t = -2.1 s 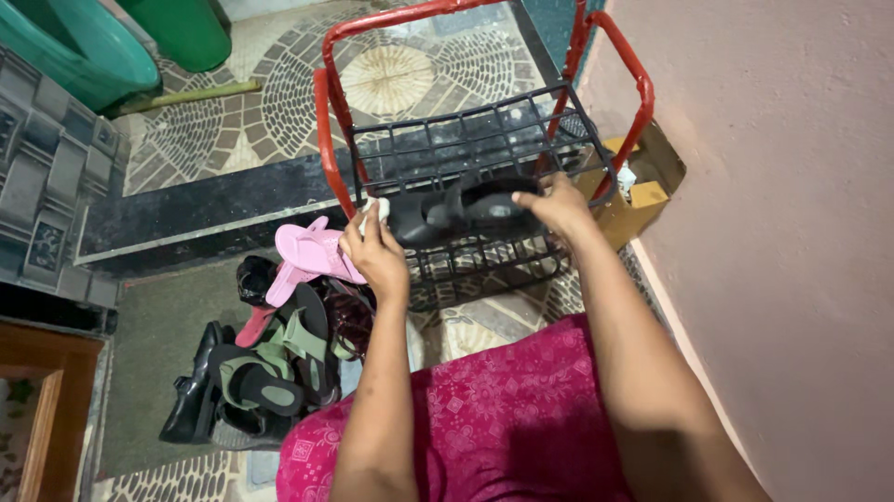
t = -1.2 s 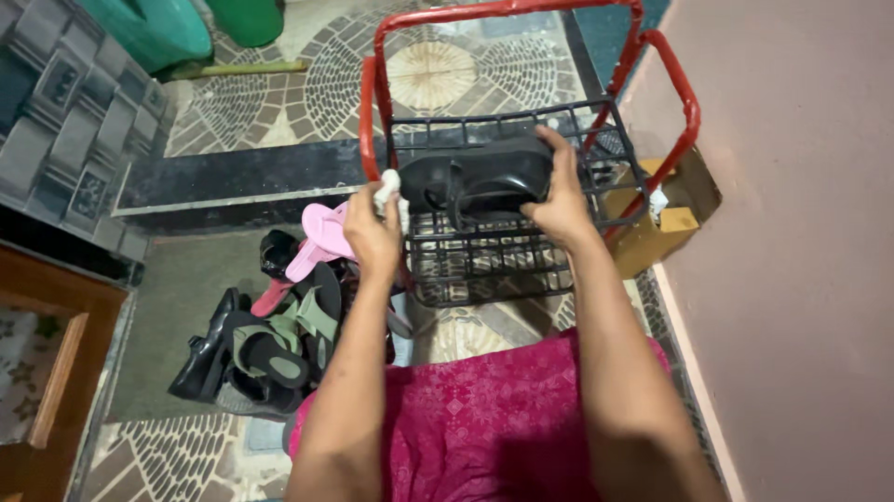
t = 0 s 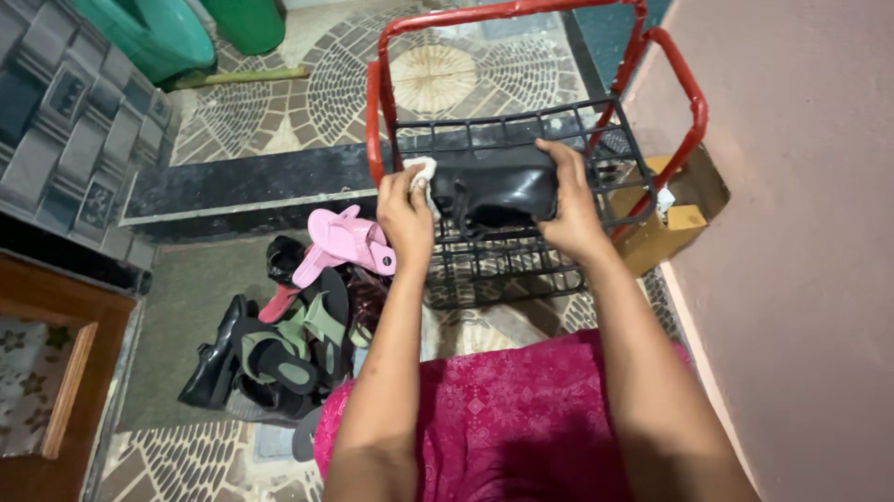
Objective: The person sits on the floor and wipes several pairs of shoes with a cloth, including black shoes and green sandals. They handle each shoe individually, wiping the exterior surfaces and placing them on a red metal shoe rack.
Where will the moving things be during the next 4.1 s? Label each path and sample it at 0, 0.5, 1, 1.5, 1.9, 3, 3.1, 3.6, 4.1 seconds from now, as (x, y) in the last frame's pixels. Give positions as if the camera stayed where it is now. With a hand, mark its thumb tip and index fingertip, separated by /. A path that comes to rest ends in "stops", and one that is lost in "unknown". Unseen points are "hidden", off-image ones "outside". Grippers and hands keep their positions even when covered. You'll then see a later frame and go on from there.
black strap shoe: (489, 185) (465, 185) (494, 178) (486, 185) (524, 197) (494, 191) (489, 193) (489, 195) (472, 197)
white cloth: (422, 176) (528, 172) (467, 156) (423, 176) (500, 147) (420, 191) (407, 195) (445, 222) (525, 191)
left hand: (420, 184)/(422, 166) (556, 214)/(574, 184) (465, 196)/(477, 158) (407, 186)/(421, 165) (495, 192)/(521, 163) (406, 213)/(421, 194) (402, 219)/(404, 197) (437, 225)/(442, 219) (559, 234)/(580, 207)
right hand: (537, 214)/(542, 139) (540, 179)/(553, 143) (516, 215)/(554, 141) (521, 222)/(550, 150) (531, 214)/(548, 146) (532, 227)/(569, 160) (533, 227)/(570, 159) (526, 218)/(572, 164) (529, 198)/(554, 168)

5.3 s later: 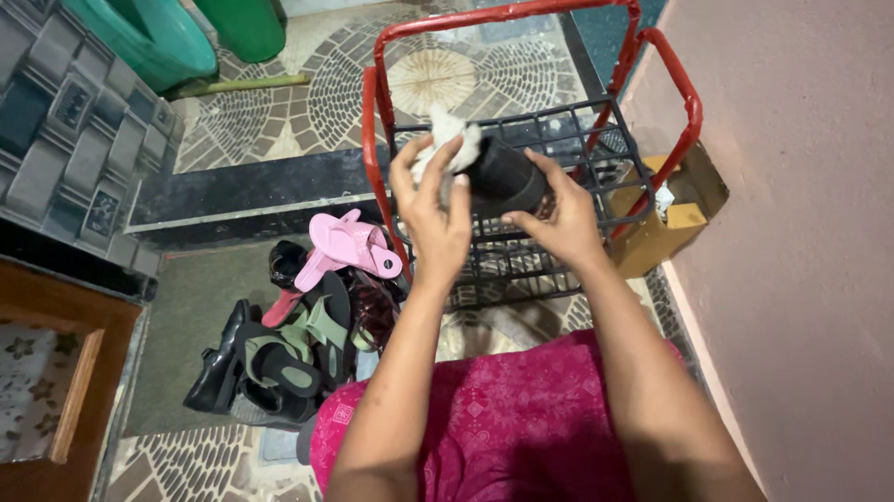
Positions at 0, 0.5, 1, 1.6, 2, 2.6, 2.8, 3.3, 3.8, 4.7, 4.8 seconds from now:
black strap shoe: (492, 173) (486, 169) (453, 163) (415, 185) (444, 174) (483, 179) (481, 183) (477, 182) (524, 207) (503, 207) (497, 209)
white cloth: (447, 141) (445, 192) (491, 168) (452, 167) (487, 181) (439, 192) (430, 184) (470, 201) (501, 170) (447, 175) (410, 184)
left hand: (458, 186)/(461, 154) (460, 218)/(465, 197) (497, 201)/(504, 169) (502, 206)/(495, 178) (501, 227)/(509, 211) (424, 194)/(417, 177) (426, 200)/(413, 169) (456, 216)/(432, 186) (484, 201)/(464, 173) (440, 208)/(454, 170) (417, 202)/(424, 172)
right hand: (503, 220)/(530, 155) (501, 210)/(529, 163) (493, 203)/(506, 187) (485, 215)/(502, 200) (510, 209)/(529, 180) (506, 206)/(545, 194) (507, 217)/(551, 178) (508, 212)/(510, 201) (545, 203)/(547, 196) (533, 209)/(534, 202) (538, 212)/(539, 201)

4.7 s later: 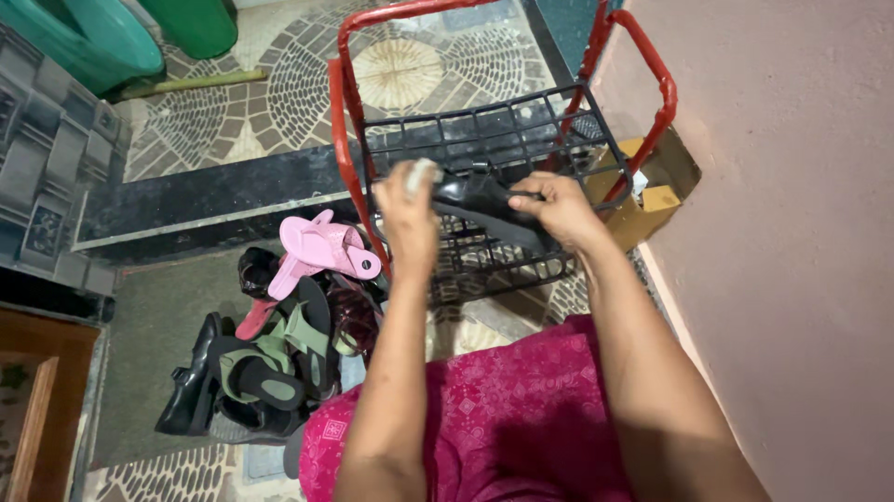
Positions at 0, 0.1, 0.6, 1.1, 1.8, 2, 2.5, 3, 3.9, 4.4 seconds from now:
black strap shoe: (482, 204) (475, 206) (460, 202) (487, 205) (479, 210) (482, 207) (475, 212) (471, 210) (460, 196) (482, 212)
white cloth: (422, 174) (385, 186) (521, 202) (443, 183) (426, 198) (434, 195) (405, 198) (390, 175) (482, 196) (448, 176)
left hand: (417, 209)/(429, 169) (393, 204)/(399, 173) (522, 217)/(518, 196) (444, 201)/(442, 176) (418, 206)/(429, 190) (424, 201)/(434, 185) (397, 205)/(399, 190) (399, 202)/(398, 172) (509, 232)/(528, 219) (450, 216)/(453, 178)
right hand: (512, 205)/(512, 197) (517, 207)/(518, 196) (527, 199)/(527, 185) (521, 200)/(523, 189) (527, 215)/(526, 203) (526, 218)/(523, 205) (516, 213)/(525, 209) (504, 201)/(510, 197) (514, 188)/(508, 201) (512, 199)/(514, 194)

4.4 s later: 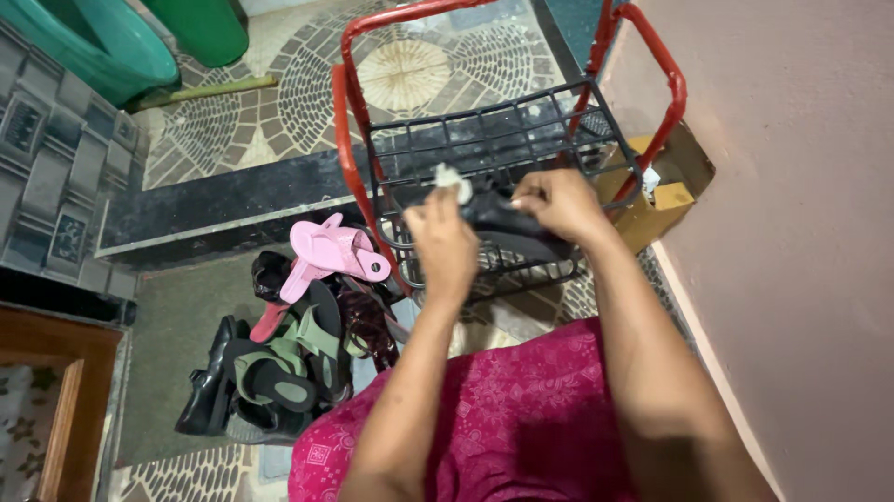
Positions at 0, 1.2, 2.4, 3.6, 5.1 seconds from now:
black strap shoe: (486, 218) (470, 213) (467, 196) (446, 203) (449, 208)
white cloth: (451, 183) (463, 239) (396, 235) (530, 197) (539, 191)
left hand: (454, 223)/(456, 185) (461, 261)/(472, 243) (397, 235)/(393, 223) (504, 223)/(528, 194) (503, 223)/(527, 197)
right hand: (517, 205)/(519, 200) (549, 164)/(533, 190) (540, 209)/(561, 163) (522, 233)/(545, 164) (523, 223)/(536, 159)

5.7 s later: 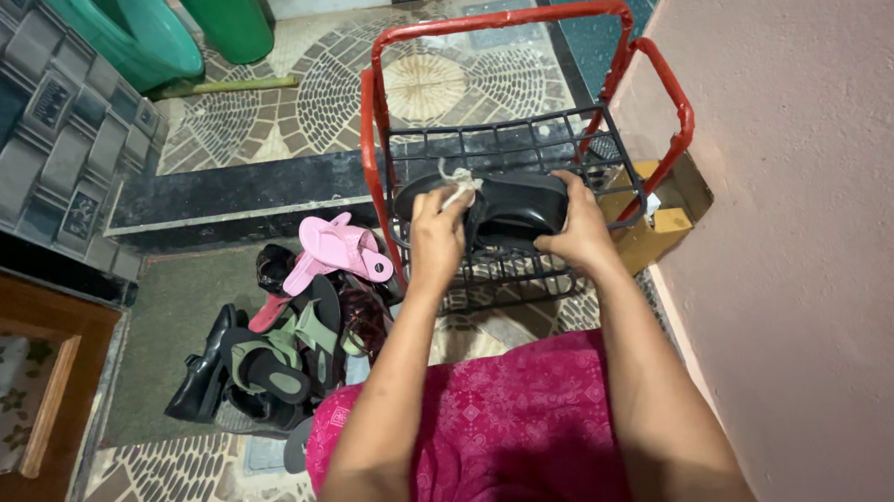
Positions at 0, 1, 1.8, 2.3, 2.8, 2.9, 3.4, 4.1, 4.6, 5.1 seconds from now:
black strap shoe: (486, 206) (493, 206) (499, 211) (492, 187) (475, 192) (484, 188) (477, 212) (474, 191) (476, 187) (496, 229)
white cloth: (460, 184) (403, 207) (436, 202) (509, 202) (505, 210) (550, 223) (375, 170) (412, 163) (385, 169) (415, 191)
left hand: (447, 219)/(458, 196) (409, 224)/(415, 201) (445, 219)/(446, 196) (502, 234)/(511, 211) (503, 241)/(514, 210) (537, 263)/(556, 237) (381, 213)/(382, 167) (401, 205)/(414, 167) (389, 217)/(391, 170) (417, 225)/(430, 192)
right hand: (540, 243)/(558, 173) (553, 237)/(568, 186) (545, 196)/(543, 191) (555, 200)/(541, 209) (547, 201)/(526, 216) (550, 194)/(535, 208) (558, 209)/(543, 220) (556, 207)/(532, 198) (561, 219)/(541, 178) (562, 215)/(554, 177)

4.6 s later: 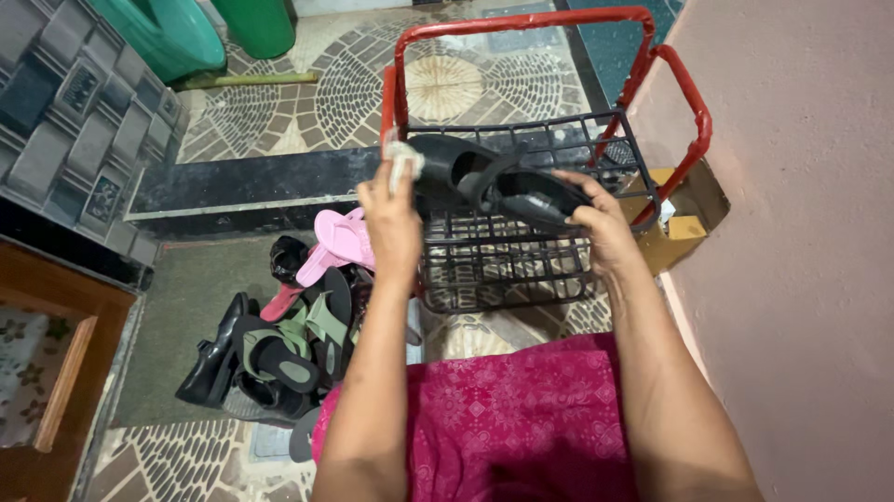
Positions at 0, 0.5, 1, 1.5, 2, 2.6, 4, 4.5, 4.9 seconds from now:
black strap shoe: (492, 183) (510, 224) (482, 230) (550, 174) (495, 204) (505, 208) (495, 211) (497, 209) (493, 198)
white cloth: (404, 160) (432, 183) (575, 182) (438, 169) (416, 172) (479, 174) (467, 169) (467, 163) (416, 188)
left hand: (405, 208)/(410, 161) (431, 217)/(446, 185) (531, 211)/(556, 176) (417, 202)/(444, 166) (410, 201)/(411, 170) (456, 217)/(480, 186) (457, 209)/(475, 178) (450, 203)/(479, 171) (424, 210)/(414, 173)
right hand: (575, 218)/(557, 176) (576, 213)/(571, 176) (545, 209)/(580, 159) (645, 172)/(680, 150) (542, 253)/(565, 168) (550, 253)/(563, 176) (545, 258)/(560, 177) (544, 254)/(559, 178) (534, 241)/(560, 182)

